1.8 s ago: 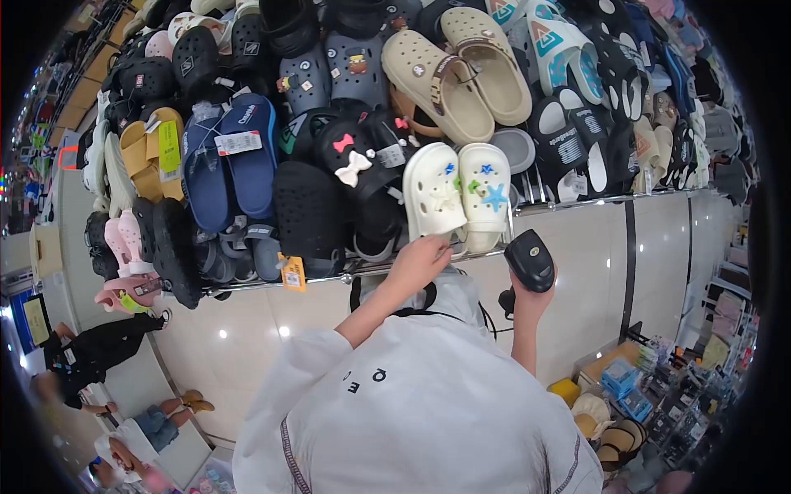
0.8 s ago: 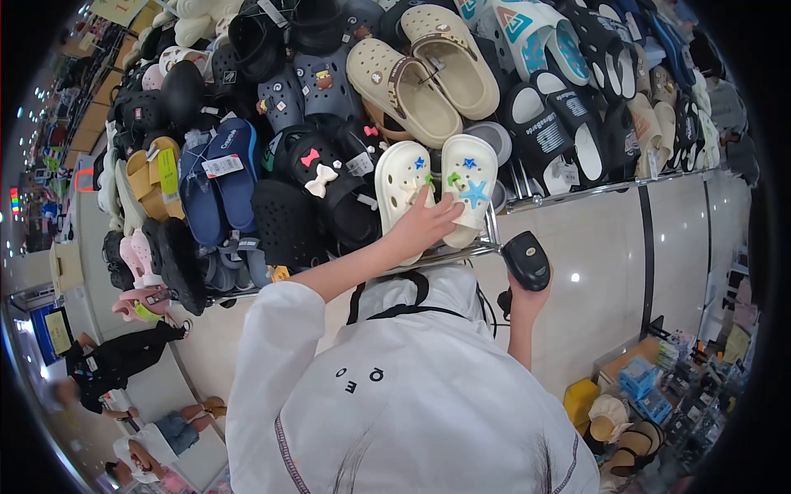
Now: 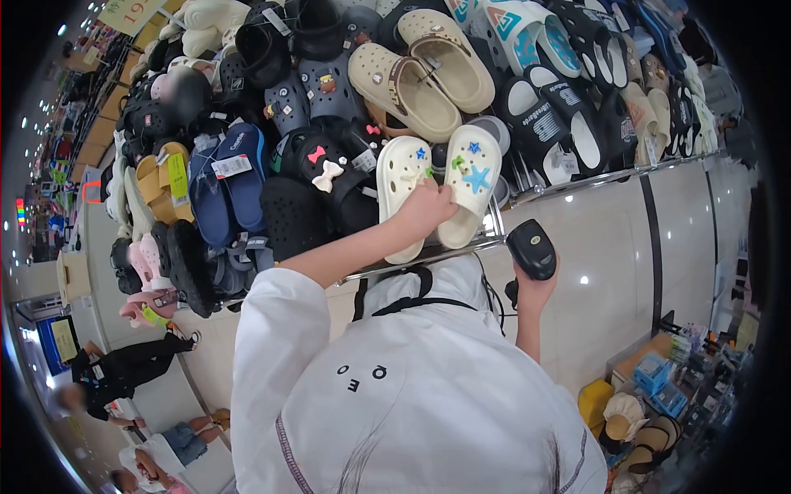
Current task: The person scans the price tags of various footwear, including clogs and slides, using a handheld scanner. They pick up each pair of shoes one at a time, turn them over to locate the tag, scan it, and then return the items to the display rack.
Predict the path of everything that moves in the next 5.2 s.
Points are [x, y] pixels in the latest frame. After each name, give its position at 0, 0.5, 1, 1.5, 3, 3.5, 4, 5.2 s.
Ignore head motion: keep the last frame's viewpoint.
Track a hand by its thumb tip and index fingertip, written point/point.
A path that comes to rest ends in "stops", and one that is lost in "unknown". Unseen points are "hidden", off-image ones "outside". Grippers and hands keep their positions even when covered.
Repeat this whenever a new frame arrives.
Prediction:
black handheld barcode scanner: [531, 249] [545, 262] [530, 231] [487, 209] [425, 341] [494, 261] [512, 232] [444, 242]
pair of white clogs with star charms: [439, 188] [469, 190] [420, 205] [387, 226] [372, 182] [368, 174] [366, 168] [383, 184]
left hand: [435, 213]/[441, 209] [431, 180]/[440, 165] [376, 183]/[382, 171] [365, 228]/[373, 216] [392, 199]/[385, 186] [365, 219]/[358, 206] [375, 205]/[367, 191] [399, 231]/[386, 217]
right hand: [515, 263]/[543, 244] [523, 271]/[541, 261] [506, 246]/[520, 224] [478, 242]/[477, 197] [434, 347]/[394, 293] [469, 271]/[475, 225] [481, 258]/[490, 197] [444, 276]/[443, 197]

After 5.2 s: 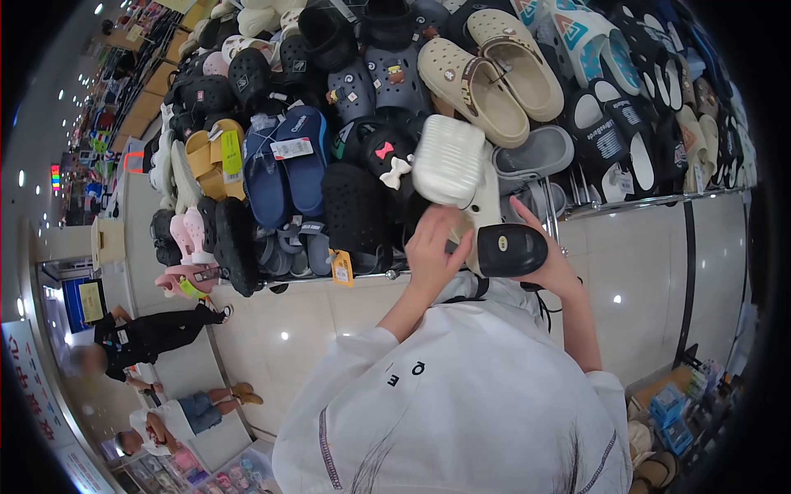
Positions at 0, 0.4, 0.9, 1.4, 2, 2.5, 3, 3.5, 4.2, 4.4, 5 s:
black handheld barcode scanner: [510, 251] [505, 249] [522, 240] [515, 277] [501, 250] [549, 236] [603, 241] [570, 234] [569, 221] [558, 213] [570, 240]
pair of white clogs with star charms: [457, 185] [471, 173] [465, 193] [463, 196] [474, 192] [476, 194] [485, 182] [505, 215] [500, 206] [498, 206] [497, 201]
left hand: [468, 235]/[457, 219] [484, 181]/[461, 150] [446, 204]/[427, 190] [420, 242]/[435, 220] [417, 265]/[454, 234] [410, 256]/[419, 188] [510, 256]/[534, 220] [463, 232]/[451, 211] [461, 245]/[449, 239] [459, 240]/[447, 236] [474, 254]/[464, 223]
right hand: [507, 285]/[513, 205] [503, 279]/[503, 218] [515, 276]/[507, 203] [515, 311]/[504, 251] [518, 260]/[505, 217] [541, 259]/[547, 205] [590, 275]/[581, 214] [557, 257]/[558, 232] [556, 249]/[557, 217] [545, 239]/[547, 208] [546, 258]/[561, 236]

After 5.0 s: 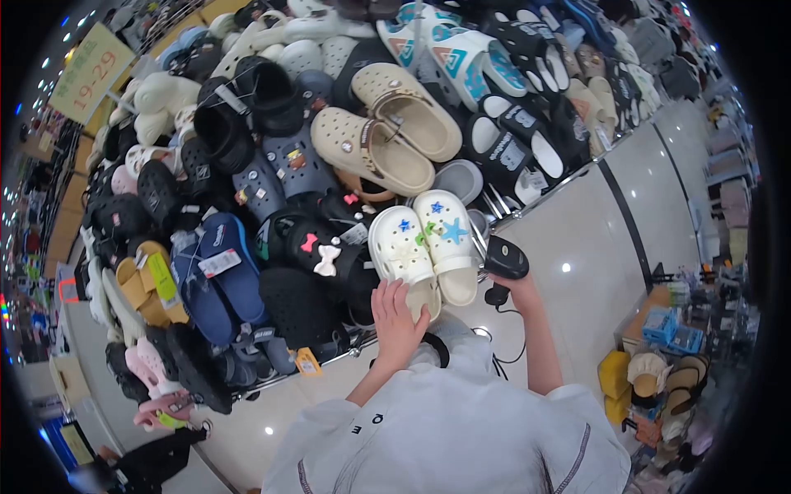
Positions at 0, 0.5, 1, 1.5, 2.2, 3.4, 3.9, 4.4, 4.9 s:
black handheld barcode scanner: [504, 258] [558, 299] [621, 274] [598, 230] [564, 181] [611, 178] [612, 184] [621, 192] [610, 187]
left hand: [424, 309]/[405, 287] [475, 295]/[474, 274] [541, 198]/[534, 193] [537, 179]/[531, 172] [543, 168]/[532, 173] unknown
right hand: [488, 283]/[495, 258] [542, 310]/[550, 297] [609, 284]/[617, 272] [599, 247]/[600, 221] [568, 193]/[569, 165] [603, 191]/[609, 172] [606, 195]/[611, 181] [613, 198]/[621, 188] [605, 199]/[612, 182]

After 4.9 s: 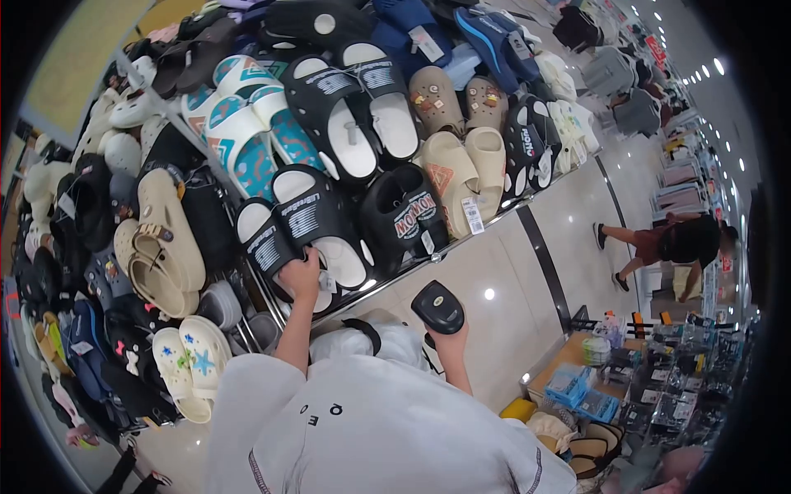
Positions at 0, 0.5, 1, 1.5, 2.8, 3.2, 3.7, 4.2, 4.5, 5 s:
black handheld barcode scanner: [438, 308] [467, 288] [516, 226] [530, 214] [525, 206] [537, 226] [539, 247] [554, 213] [569, 190] [577, 185]
pair of black slides with striped B logo: [300, 235] [303, 236] [319, 248] stops
pair of beige slides with orange triangle: [463, 177] [463, 177] [463, 177] [464, 173] [461, 151] [458, 166] [459, 180] [467, 177] [474, 176] [474, 176]
left hand: [307, 249]/[297, 258] [304, 258]/[291, 268] [455, 225]/[447, 217] [470, 192]/[462, 195] [460, 177]/[458, 174] [463, 187]/[454, 186] [466, 199]/[455, 195] [472, 197]/[460, 194] [508, 218]/[501, 220] [525, 160]/[518, 169]
right hand: [423, 325]/[446, 299] [456, 304]/[474, 283] [514, 239]/[522, 219] [530, 227]/[534, 205] [527, 219]/[534, 192] [535, 236]/[547, 217] [535, 255]/[548, 238] [554, 223]/[559, 204] [568, 201]/[571, 183] [578, 193]/[580, 177]

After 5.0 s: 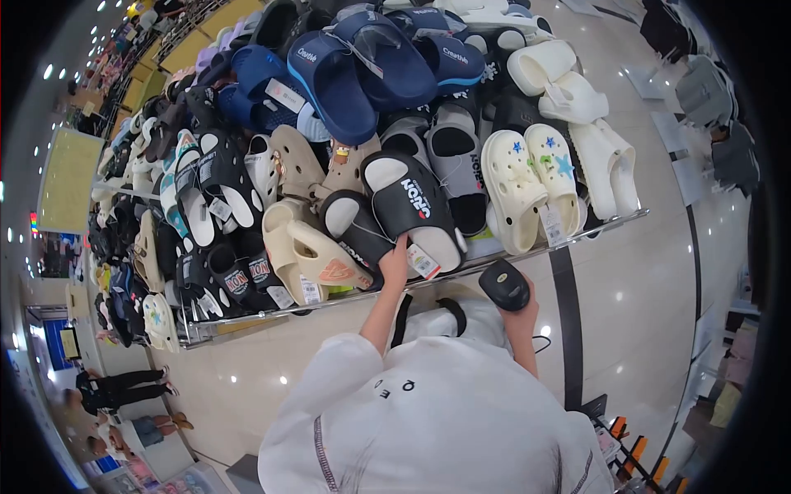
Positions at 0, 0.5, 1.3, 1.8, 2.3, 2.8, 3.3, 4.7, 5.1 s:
black handheld barcode scanner: [504, 285] [492, 279] [480, 294] [529, 289] [571, 246] [604, 239] [603, 246] [661, 195] [650, 170]
pair of black ORION slides: [393, 220] [411, 174] [399, 206] [408, 204] [409, 211] stops
pair of white clogs with star charms: [531, 185] [531, 185] [531, 185] [531, 185] [531, 185] [528, 181] [504, 187] [513, 188] [513, 188]
left hand: [406, 233]/[405, 242] [420, 187]/[415, 187] [412, 229]/[404, 240] [418, 272]/[406, 269] [535, 231]/[530, 225] [547, 205]/[530, 207] [522, 207]/[505, 214] [625, 166]/[627, 161] [621, 169]/[624, 166]
right hand: [498, 300]/[518, 274] [486, 293]/[511, 261] [470, 307]/[498, 286] [513, 298]/[544, 288] [566, 260]/[587, 240] [600, 252]/[612, 225] [598, 259]/[614, 236] [659, 205]/[664, 188] [656, 181]/[648, 173]

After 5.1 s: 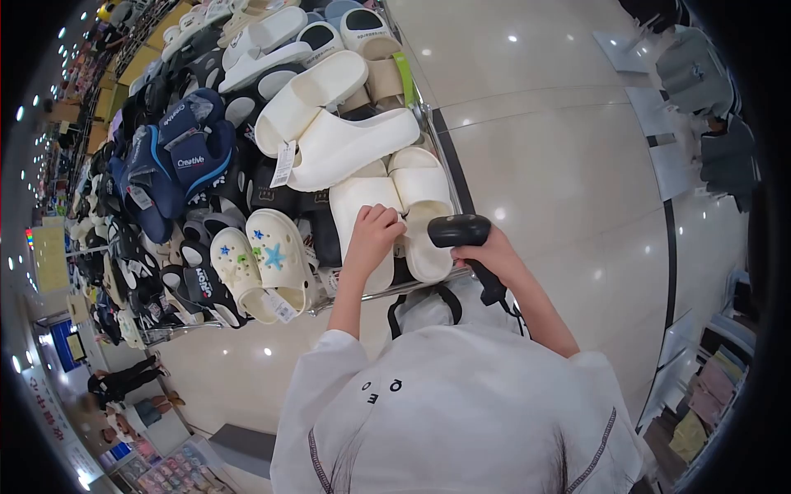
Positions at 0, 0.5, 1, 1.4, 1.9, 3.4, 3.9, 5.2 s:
black handheld barcode scanner: [460, 232] [466, 236] [435, 243] [458, 255] [530, 226] [452, 35] [414, 26] [360, 0]
pair of plain white slides: [393, 220] [393, 222] [386, 224] [383, 225] [398, 221] [377, 178] stops
pair of plain white slides: [334, 123] [334, 123] [334, 123] [334, 123] [334, 123] [326, 115] [320, 121] [310, 163]
left hand: [398, 235]/[400, 232] [410, 217]/[406, 212] [414, 221]/[406, 214] [418, 216]/[405, 191] [415, 188]/[398, 182] [321, 134]/[276, 146] [310, 132]/[283, 117] [295, 151]/[289, 157]
right hand: [457, 256]/[462, 234] [458, 260]/[465, 236] [439, 266]/[449, 226] [452, 274]/[470, 238] [530, 244]/[539, 207] [460, 48]/[448, 22] [427, 35]/[405, 14] [378, 12]/outside

